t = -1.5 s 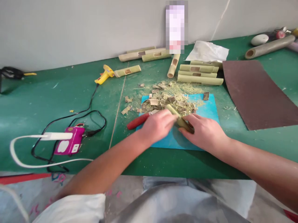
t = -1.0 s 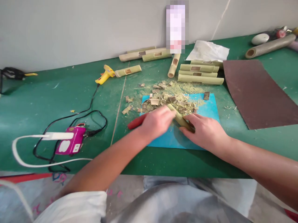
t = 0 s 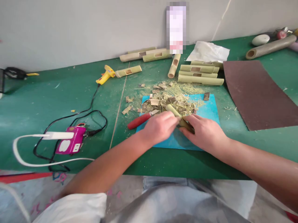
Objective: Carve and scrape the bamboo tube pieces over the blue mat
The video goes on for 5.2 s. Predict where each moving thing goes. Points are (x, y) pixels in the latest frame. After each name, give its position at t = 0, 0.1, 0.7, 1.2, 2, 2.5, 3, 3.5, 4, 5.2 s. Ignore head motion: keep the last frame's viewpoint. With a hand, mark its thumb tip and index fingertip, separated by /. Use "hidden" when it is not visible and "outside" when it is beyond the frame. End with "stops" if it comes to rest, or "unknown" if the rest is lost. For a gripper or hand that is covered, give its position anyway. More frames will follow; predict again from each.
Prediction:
left hand: (177, 118)/(175, 121) (174, 114)/(173, 116) (175, 116)/(173, 119) (176, 117)/(175, 118) (177, 120)/(176, 120) (176, 118)/(173, 120) (175, 115)/(173, 117) (173, 114)/(173, 113) (174, 116)/(175, 116) (176, 119)/(175, 119)

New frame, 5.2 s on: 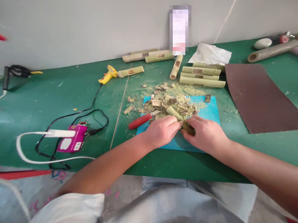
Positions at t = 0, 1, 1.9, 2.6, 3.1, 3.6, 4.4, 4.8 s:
right hand: (185, 129)/(190, 130) (185, 130)/(191, 131) (185, 129)/(184, 122) (186, 128)/(187, 127) stops

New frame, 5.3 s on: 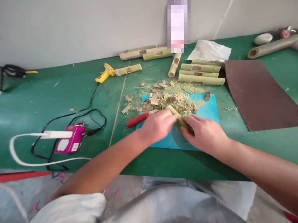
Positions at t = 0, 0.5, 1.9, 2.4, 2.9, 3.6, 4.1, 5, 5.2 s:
right hand: (184, 127)/(184, 122) (184, 127)/(184, 122) (183, 128)/(187, 127) stops

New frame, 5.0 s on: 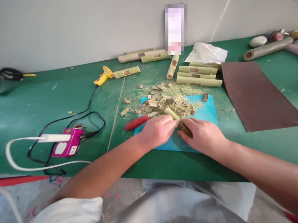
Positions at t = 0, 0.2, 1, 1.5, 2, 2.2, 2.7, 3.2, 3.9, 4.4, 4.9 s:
small dark sandpaper piece: hidden hidden hidden hidden hidden hidden hidden hidden (162, 117) (157, 113) (160, 117)
left hand: (174, 120)/(173, 120) (172, 118)/(172, 119) (170, 117)/(172, 116) (171, 116)/(172, 116) (170, 115)/(171, 115) (171, 117)/(173, 117) (172, 117)/(173, 117) (170, 115)/(170, 116) (169, 114)/(169, 112) stops

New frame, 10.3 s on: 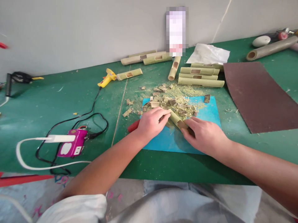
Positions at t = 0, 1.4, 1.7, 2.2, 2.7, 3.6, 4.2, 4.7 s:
left hand: (169, 114)/(171, 112) (172, 118)/(171, 119) (173, 120)/(173, 121) (174, 123)/(174, 124) (175, 124)/(175, 126) (177, 123)/(177, 124) (176, 123)/(177, 124) (178, 123)/(176, 126)

